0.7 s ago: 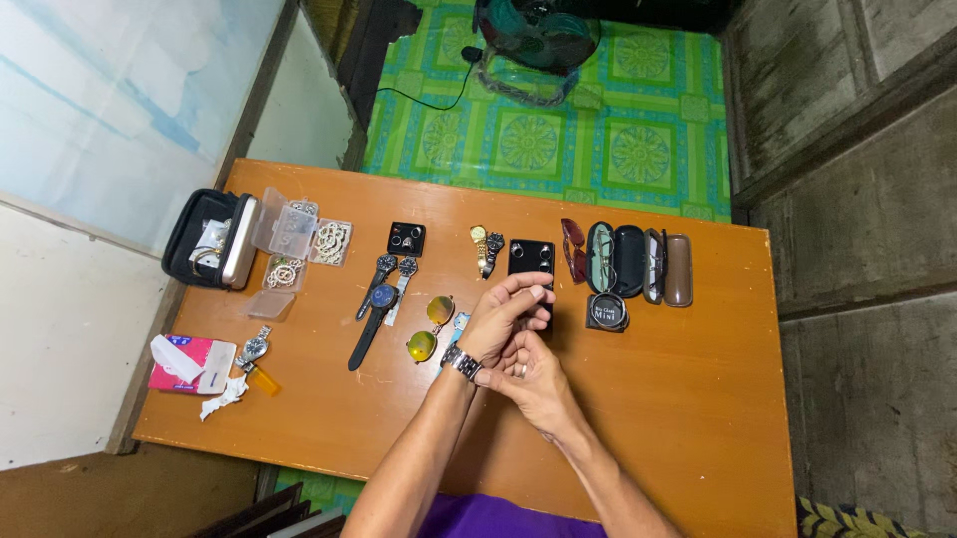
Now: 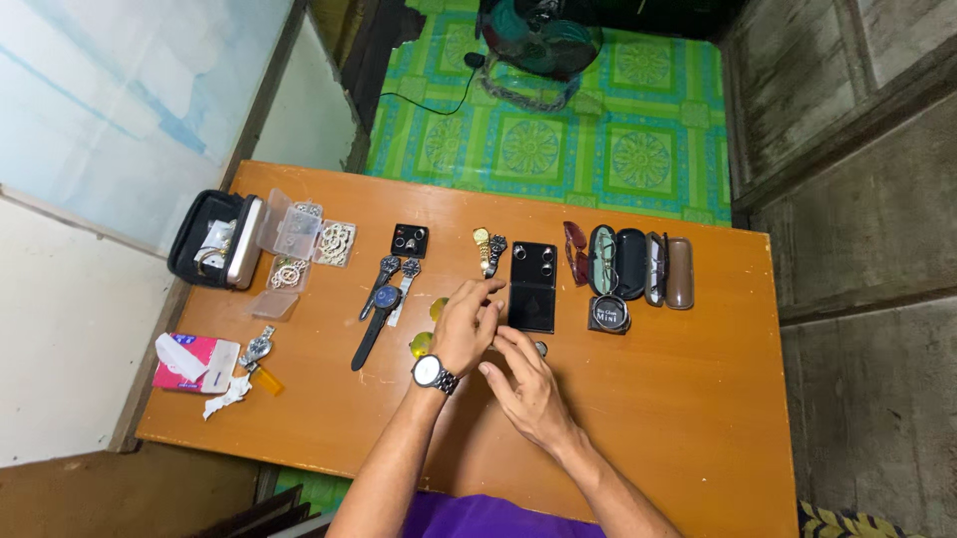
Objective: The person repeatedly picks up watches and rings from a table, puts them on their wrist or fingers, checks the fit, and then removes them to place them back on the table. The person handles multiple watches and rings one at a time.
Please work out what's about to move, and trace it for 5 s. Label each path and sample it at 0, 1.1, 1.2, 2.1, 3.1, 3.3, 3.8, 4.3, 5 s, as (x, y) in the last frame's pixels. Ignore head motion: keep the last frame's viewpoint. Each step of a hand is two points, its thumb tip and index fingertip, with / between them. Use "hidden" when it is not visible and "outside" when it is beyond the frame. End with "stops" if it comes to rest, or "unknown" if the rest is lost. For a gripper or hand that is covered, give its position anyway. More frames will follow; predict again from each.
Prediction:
large silver ring: (540, 348) (530, 348) (529, 348) hidden (520, 329) (522, 326) (548, 293) (550, 271) (549, 273)
white-faced watch with dark metal band: (432, 374) (423, 412) (423, 411) (435, 407) (438, 390) (440, 388) (421, 403) (388, 424) (381, 416)
left hand: (495, 305)/(500, 285) (497, 352)/(510, 335) (499, 356)/(513, 336) (504, 342)/(515, 338) (514, 343)/(521, 319) (514, 340)/(519, 313) (492, 352)/(495, 325) (461, 365)/(460, 339) (452, 347)/(454, 328)
right hand: (485, 367)/(490, 335) (464, 415)/(466, 325) (465, 417)/(465, 325) (524, 400)/(489, 321) (526, 335)/(523, 326) (527, 334)/(524, 324) (548, 295)/(549, 293) (549, 278)/(554, 283) (548, 279)/(553, 281)

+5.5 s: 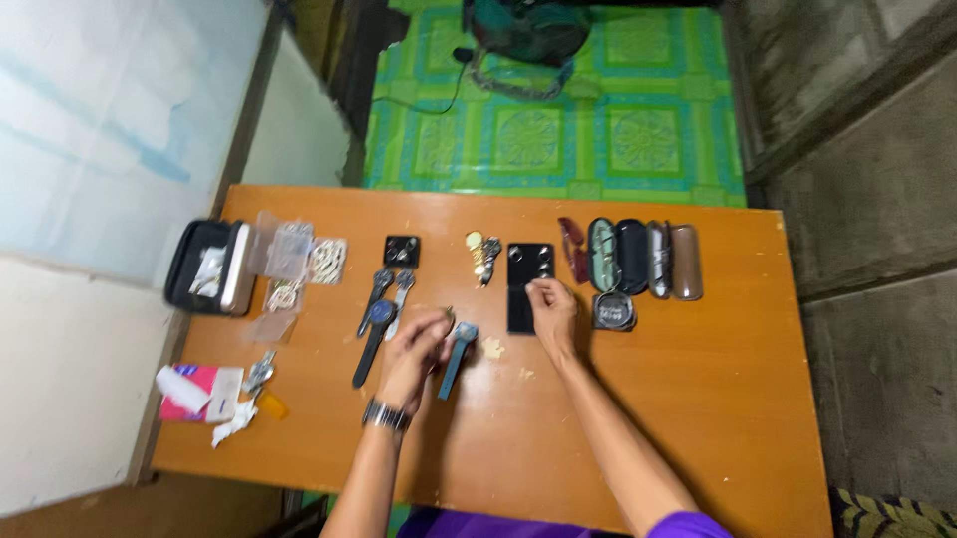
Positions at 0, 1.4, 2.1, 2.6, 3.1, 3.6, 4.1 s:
white-faced watch with dark metal band: (386, 415) (417, 403) (437, 376) (460, 371) (466, 366) (462, 359) (485, 344)
left hand: (441, 330)/(445, 318) (441, 307)/(450, 296) (485, 317)/(490, 298) (512, 340)/(521, 316) (504, 349)/(521, 327) (495, 339)/(510, 319) (497, 333)/(515, 325)
right hand: (530, 288)/(534, 285) (450, 426)/(451, 398) (458, 412)/(460, 394) (472, 406)/(480, 392) (478, 399)/(484, 387) (478, 392)/(482, 375) (488, 368)/(489, 362)

